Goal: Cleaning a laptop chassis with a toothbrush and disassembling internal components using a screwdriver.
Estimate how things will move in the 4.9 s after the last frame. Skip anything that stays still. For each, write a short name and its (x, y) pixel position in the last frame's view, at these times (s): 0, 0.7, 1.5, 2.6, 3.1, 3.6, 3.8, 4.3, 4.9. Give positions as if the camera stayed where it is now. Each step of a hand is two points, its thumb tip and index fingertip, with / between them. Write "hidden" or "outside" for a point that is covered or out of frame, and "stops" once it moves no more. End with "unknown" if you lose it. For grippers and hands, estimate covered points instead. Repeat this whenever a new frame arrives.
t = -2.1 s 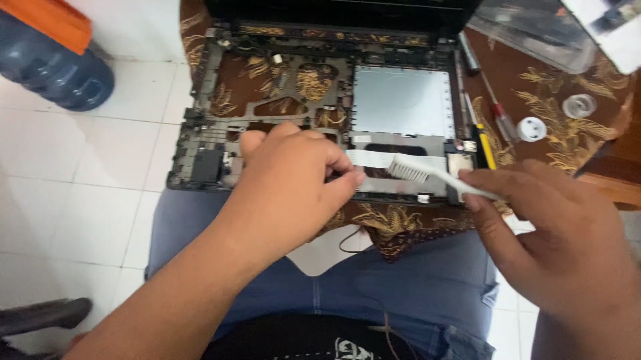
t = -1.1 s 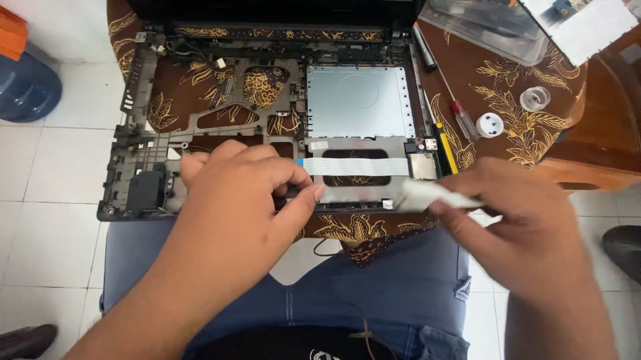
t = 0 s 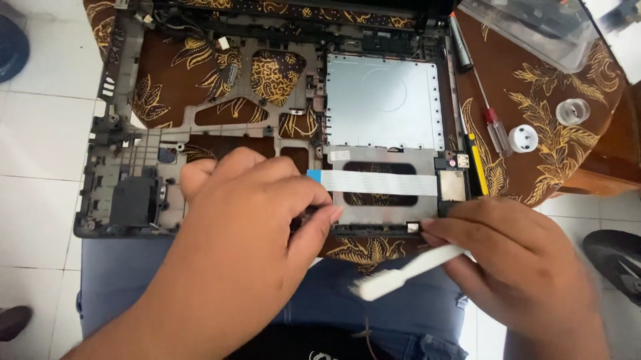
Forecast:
white toothbrush: (429, 260) (411, 270) (418, 279) (408, 280) stops
left hand: (333, 211)/(324, 226) (329, 221)/(322, 231) (325, 219)/(316, 233) (330, 227)/(318, 240) (325, 224)/(318, 241) (320, 236)/(324, 235) (331, 234)/(326, 233) (327, 230)/(315, 241) (333, 240)/(318, 243)
right hand: (437, 249)/(430, 223) (431, 252)/(420, 231) (438, 243)/(425, 227) (406, 247)/(415, 243) (414, 256)/(417, 239) (422, 263)/(417, 235) (418, 258)/(415, 236) (415, 258)/(416, 236) (417, 266)/(414, 241)

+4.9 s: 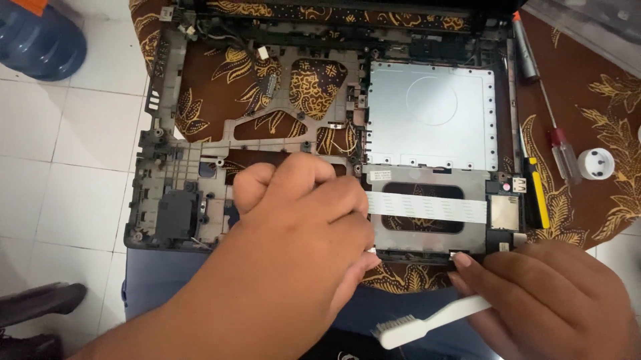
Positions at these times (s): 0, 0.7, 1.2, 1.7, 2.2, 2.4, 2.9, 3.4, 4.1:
white toothbrush: (453, 312) (461, 316) (632, 237) (626, 252) (596, 206) (612, 192) outside outside (631, 105)
left hand: (368, 264)/(353, 266) (367, 253)/(362, 269) (379, 279)/(358, 249) (360, 269)/(355, 238) (356, 280)/(362, 264) (354, 276)/(359, 265) (323, 291)/(338, 246) unknown
right hand: (459, 295)/(458, 267) (456, 290)/(462, 270) (635, 239)/(630, 202) (639, 266)/(635, 257) (607, 221)/(614, 220) (611, 208)/(620, 205) outside outside (533, 256)/(530, 231)

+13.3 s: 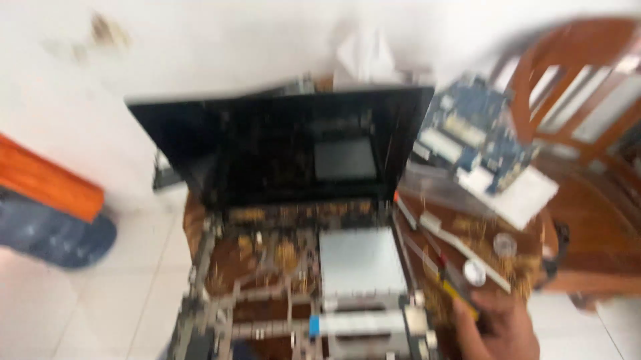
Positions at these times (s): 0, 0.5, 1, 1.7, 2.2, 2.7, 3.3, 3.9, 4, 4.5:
yellow and black screwdriver: (451, 287) (451, 296) (472, 293) (514, 326) (493, 326) (490, 331) (489, 329) (470, 320) (471, 321) (478, 332)
right hand: (460, 308)/(477, 303) (463, 311)/(481, 313) (496, 308)/(512, 308) (523, 322)/(563, 305) (501, 330)/(535, 310) (503, 337)/(532, 317) (505, 334)/(531, 315) (493, 332)/(505, 292) (489, 325)/(507, 293) (466, 324)/(506, 325)

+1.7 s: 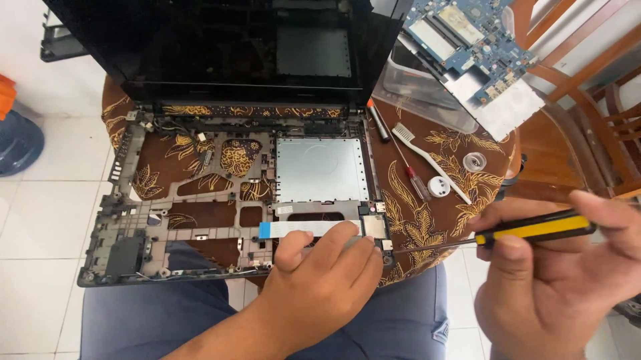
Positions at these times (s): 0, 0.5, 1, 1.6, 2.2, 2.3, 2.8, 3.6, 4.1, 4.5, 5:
yellow and black screwdriver: (506, 234) (482, 235) (480, 241) (479, 239) (452, 230) (451, 231) (455, 241) (453, 233) (459, 235) (456, 242) (459, 234)
left hand: (360, 251)/(357, 274) (361, 253)/(358, 275) (365, 249)/(361, 271) (369, 248)/(361, 269) (370, 250)/(360, 267) (367, 251)/(359, 267) (362, 250)/(355, 273) (361, 246)/(356, 269) (357, 247)/(348, 274) (388, 266)/(417, 233) (422, 251)/(422, 248)
right hand: (517, 230)/(576, 210) (490, 239)/(540, 217) (494, 247)/(539, 224) (497, 244)/(536, 222) (478, 241)/(499, 198) (473, 234)/(499, 200) (442, 233)/(488, 233) (477, 241)/(510, 217) (489, 236)/(504, 213) (529, 260)/(514, 233) (473, 225)/(490, 166)

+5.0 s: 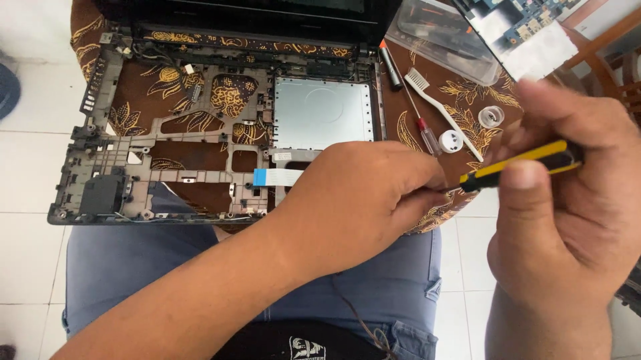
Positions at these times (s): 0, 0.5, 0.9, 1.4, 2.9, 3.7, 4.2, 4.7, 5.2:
yellow and black screwdriver: (491, 176) (462, 195) (460, 199) (465, 211) (486, 186) (495, 187) (501, 183) (496, 125) (504, 92)
left hand: (442, 197)/(441, 195) (421, 209)/(400, 222) (428, 213)/(408, 213) (429, 221)/(417, 219) (427, 208)/(416, 205) (423, 209)/(399, 206) (420, 205)/(405, 208) (419, 190)/(414, 195) (440, 177)/(428, 185)
right hand: (515, 161)/(542, 93) (491, 197)/(501, 173) (487, 196)/(481, 150) (479, 211)/(511, 182) (527, 200)/(549, 128) (484, 197)/(550, 124) (512, 201)/(593, 96) (422, 209)/(431, 193) (404, 207)/(408, 204)

